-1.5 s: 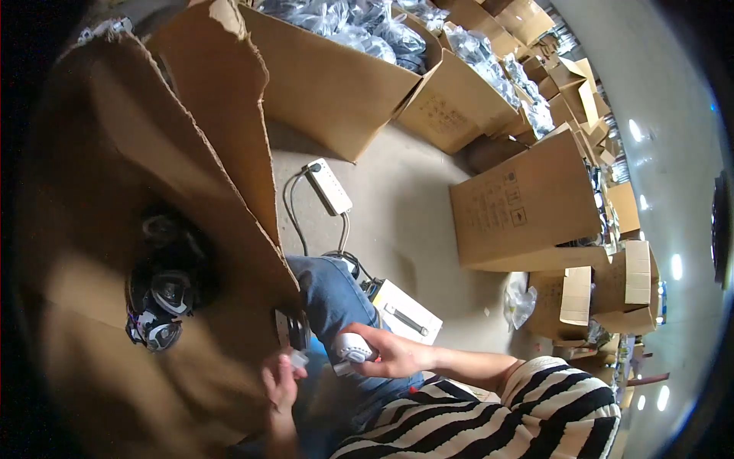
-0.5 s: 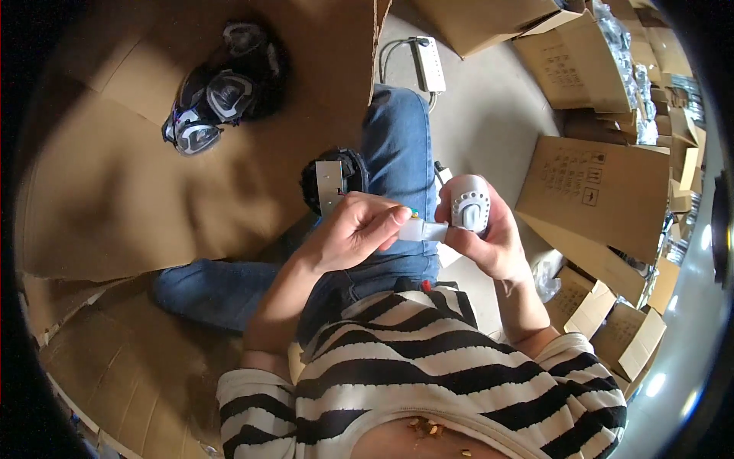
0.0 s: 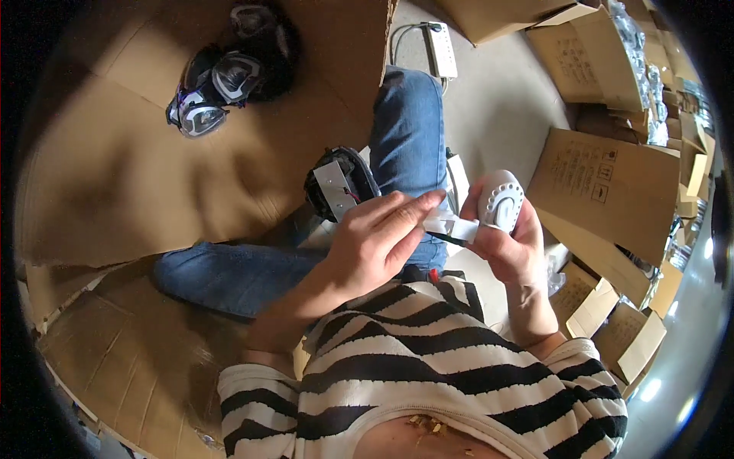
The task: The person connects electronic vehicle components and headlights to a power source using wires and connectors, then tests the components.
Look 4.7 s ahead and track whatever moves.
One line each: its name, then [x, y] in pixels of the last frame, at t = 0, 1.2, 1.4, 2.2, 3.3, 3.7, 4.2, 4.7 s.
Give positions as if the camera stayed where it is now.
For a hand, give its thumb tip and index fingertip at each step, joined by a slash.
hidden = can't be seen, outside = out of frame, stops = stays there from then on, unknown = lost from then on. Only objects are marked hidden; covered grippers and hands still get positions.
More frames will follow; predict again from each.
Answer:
gray handheld test switch with connector: [499, 203] [497, 199] [489, 198] [424, 167] [389, 155] [386, 160] [397, 182] [402, 187]
bunch of black wired headlights: [341, 186] [328, 184] [325, 179] [227, 133] [229, 140] [235, 134] [239, 152] [226, 155]
left hand: [417, 221]/[438, 191] [436, 222]/[455, 185] [433, 221]/[446, 180] [191, 102]/[194, 101] [193, 104]/[189, 105] [213, 127]/[215, 130] [217, 162]/[214, 163] [244, 178]/[236, 160]
right hand: [479, 236]/[474, 188] [496, 217]/[486, 176] [496, 194]/[479, 174] [416, 189]/[408, 161] [389, 171]/[383, 147] [384, 183]/[375, 150] [400, 199]/[385, 175] [393, 208]/[383, 176]

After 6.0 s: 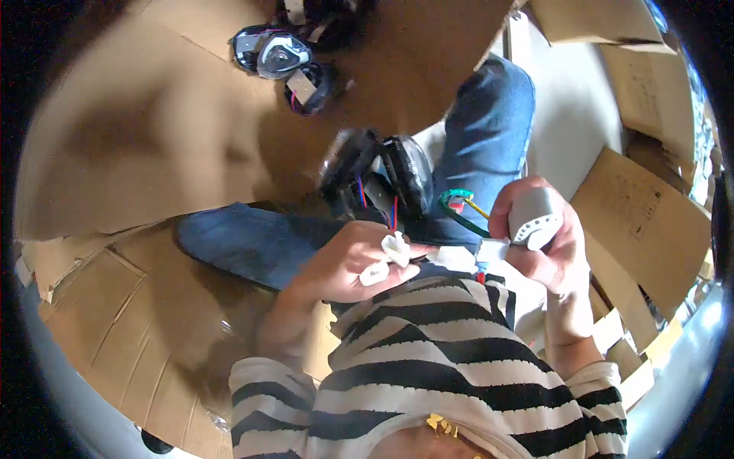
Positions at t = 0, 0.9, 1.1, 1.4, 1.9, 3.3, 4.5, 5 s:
gray handheld test switch with connector: [533, 217] [522, 284] [518, 274] [557, 257] [595, 297] [547, 284] [539, 258] [518, 232]
bunch of black wired headlights: [376, 176] [379, 205] [376, 206] [374, 208] [387, 206] [374, 196] [278, 89] [271, 106]
left hand: [412, 267]/[420, 255] [417, 307]/[436, 295] [411, 305]/[418, 297] [419, 307]/[441, 296] [444, 277]/[470, 244] [478, 267]/[503, 238] [224, 51]/[242, 41] [334, 110]/[325, 110]
right hand: [510, 260]/[503, 207] [514, 316]/[505, 266] [509, 300]/[503, 256] [534, 291]/[532, 242] [547, 329]/[560, 271] [521, 301]/[529, 269] [558, 264]/[524, 245] [508, 252]/[502, 223]

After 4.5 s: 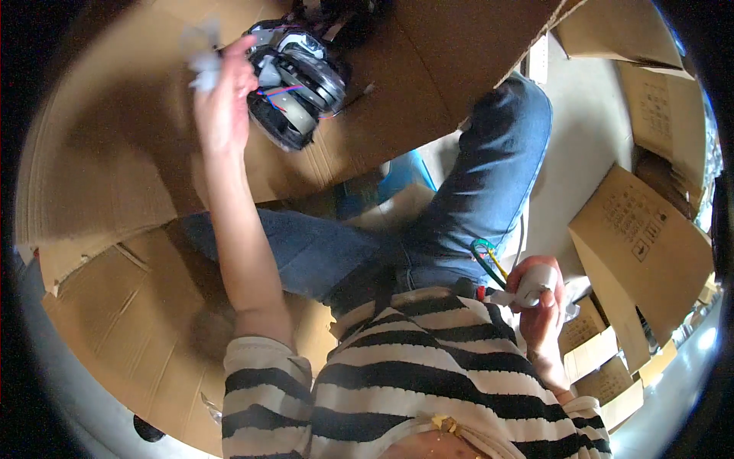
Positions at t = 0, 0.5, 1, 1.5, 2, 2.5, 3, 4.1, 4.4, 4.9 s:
gray handheld test switch with connector: [534, 285] [517, 258] [510, 260] [514, 277] [556, 300] [548, 296] [545, 289] [548, 289] [543, 292] [521, 311]
bunch of black wired headlights: [295, 98] [286, 103] [285, 95] [357, 99] [430, 168] [427, 178] [416, 180] [423, 207] [427, 209] [418, 203]
left hand: [241, 57]/[259, 46] [349, 112]/[340, 111] [338, 94]/[336, 96] [321, 104]/[325, 80] [459, 265]/[487, 235] [453, 287]/[484, 263] [465, 306]/[490, 285] [472, 303]/[496, 282] [467, 304]/[487, 283] [464, 306]/[486, 286]
right hand: [551, 293]/[522, 268] [505, 277]/[503, 247] [498, 281]/[495, 247] [498, 288]/[504, 258] [529, 322]/[540, 288] [522, 315]/[532, 285] [539, 304]/[537, 277] [532, 309]/[540, 283] [529, 314]/[534, 287] [506, 329]/[515, 298]

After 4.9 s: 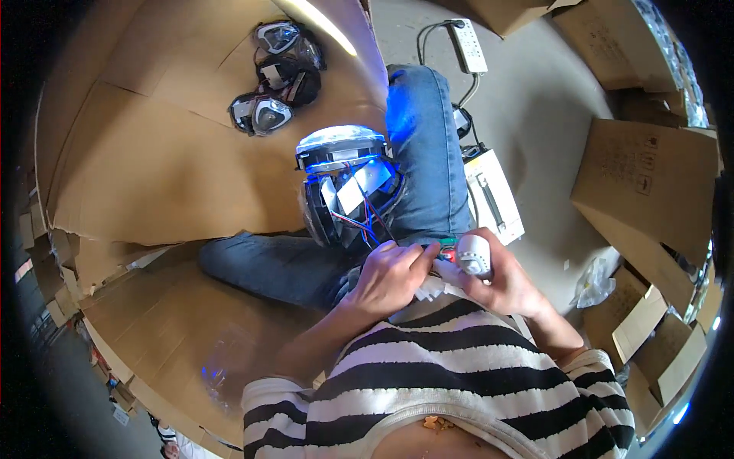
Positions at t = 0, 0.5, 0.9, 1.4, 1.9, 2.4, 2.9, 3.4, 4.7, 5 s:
gray handheld test switch with connector: [474, 255] [481, 243] [479, 238] [478, 237] [474, 234] [471, 235] [469, 236] [469, 233] [480, 215] [462, 227]
bunch of black wired headlights: [347, 186] [352, 185] [352, 185] [352, 184] [353, 186] [354, 186] [354, 185] [353, 186] hidden [178, 437]
right hand: [466, 278]/[461, 243] [478, 264]/[471, 231] [470, 254]/[471, 228] [471, 251]/[472, 226] [466, 246]/[468, 222] [463, 246]/[467, 223] [462, 254]/[466, 223] [461, 244]/[465, 223] [476, 223]/[470, 205] [462, 242]/[451, 218]

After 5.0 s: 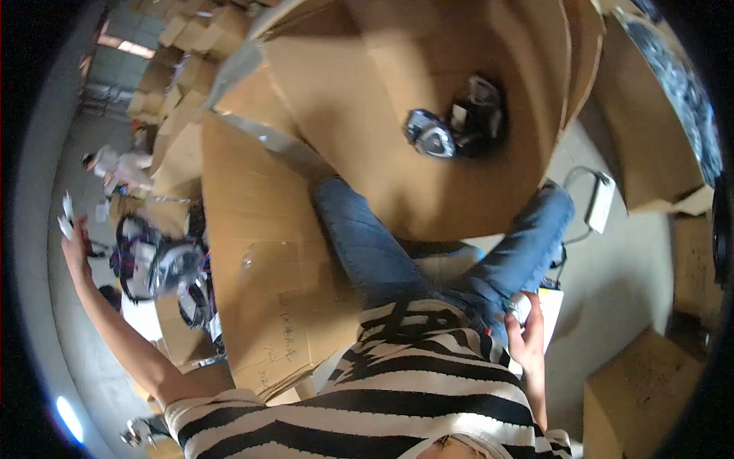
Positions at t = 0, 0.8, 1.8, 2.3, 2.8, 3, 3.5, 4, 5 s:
gray handheld test switch with connector: [520, 308] [534, 265] [516, 255] [516, 221] [506, 230] [502, 239] [506, 230] [508, 252] [557, 271]
bunch of black wired headlights: [161, 262] [214, 299] hidden hidden hidden hidden hidden hidden hidden
black headlight with clear lens: [435, 140] [435, 140] [435, 140] [438, 155] [424, 173] [422, 187] [427, 174] [465, 167] [483, 216]
black headlight with clear lens: [420, 125] [420, 125] [420, 125] [420, 127] [426, 140] stops
left hand: [77, 219]/[82, 219] [433, 135]/[434, 130] [438, 127]/[442, 123] [441, 141]/[437, 137] [415, 150]/[417, 150] [417, 156]/[415, 156] [456, 152]/[452, 159] [472, 173]/[479, 170] [502, 254]/[523, 235]
right hand: [512, 317]/[517, 297] [532, 271]/[538, 255] [509, 261]/[516, 250] [508, 209]/[517, 232] [497, 224]/[508, 237] [492, 234]/[505, 244] [497, 227]/[507, 234] [500, 262]/[506, 242] [533, 277]/[546, 262]

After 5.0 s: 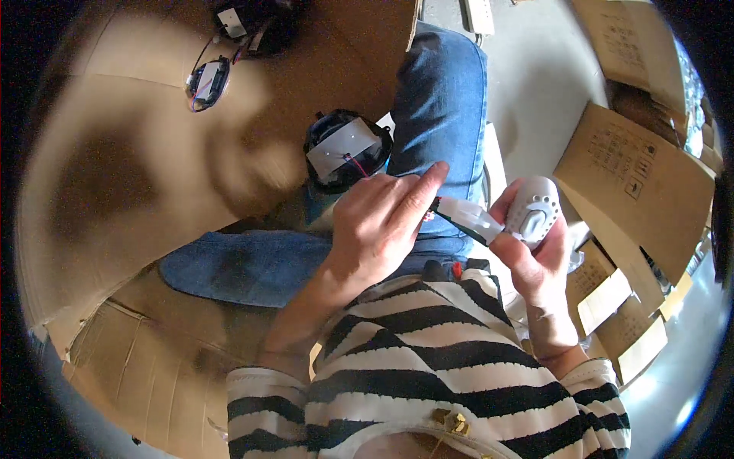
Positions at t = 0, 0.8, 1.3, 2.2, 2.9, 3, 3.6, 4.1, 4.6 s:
gray handheld test switch with connector: [532, 211] [536, 210] [467, 213] [388, 169] [431, 224] [443, 230] [487, 263] [504, 266] [517, 240]
black headlight with clear lens: [346, 149] [344, 165] [296, 124] [245, 82] [286, 108] [337, 132] [346, 177] [364, 178] [343, 181]
black headlight with clear lens: [208, 83] [208, 83] [208, 83] [197, 72] [226, 151] [259, 154] [299, 211] [311, 202] [288, 213]
left hand: [419, 203]/[440, 167] [450, 224]/[460, 189] [219, 96]/[230, 85] [191, 82]/[198, 83] [298, 164]/[280, 127] [338, 194]/[323, 144] [398, 269]/[424, 220] [431, 272]/[450, 234] [396, 263]/[397, 210]
right hand: [498, 241]/[503, 195] [542, 214]/[528, 182] [457, 239]/[450, 199] [387, 197]/[376, 149] [414, 251]/[405, 201] [423, 258]/[413, 207] [470, 302]/[463, 249] [495, 292]/[490, 242] [534, 256]/[505, 207]

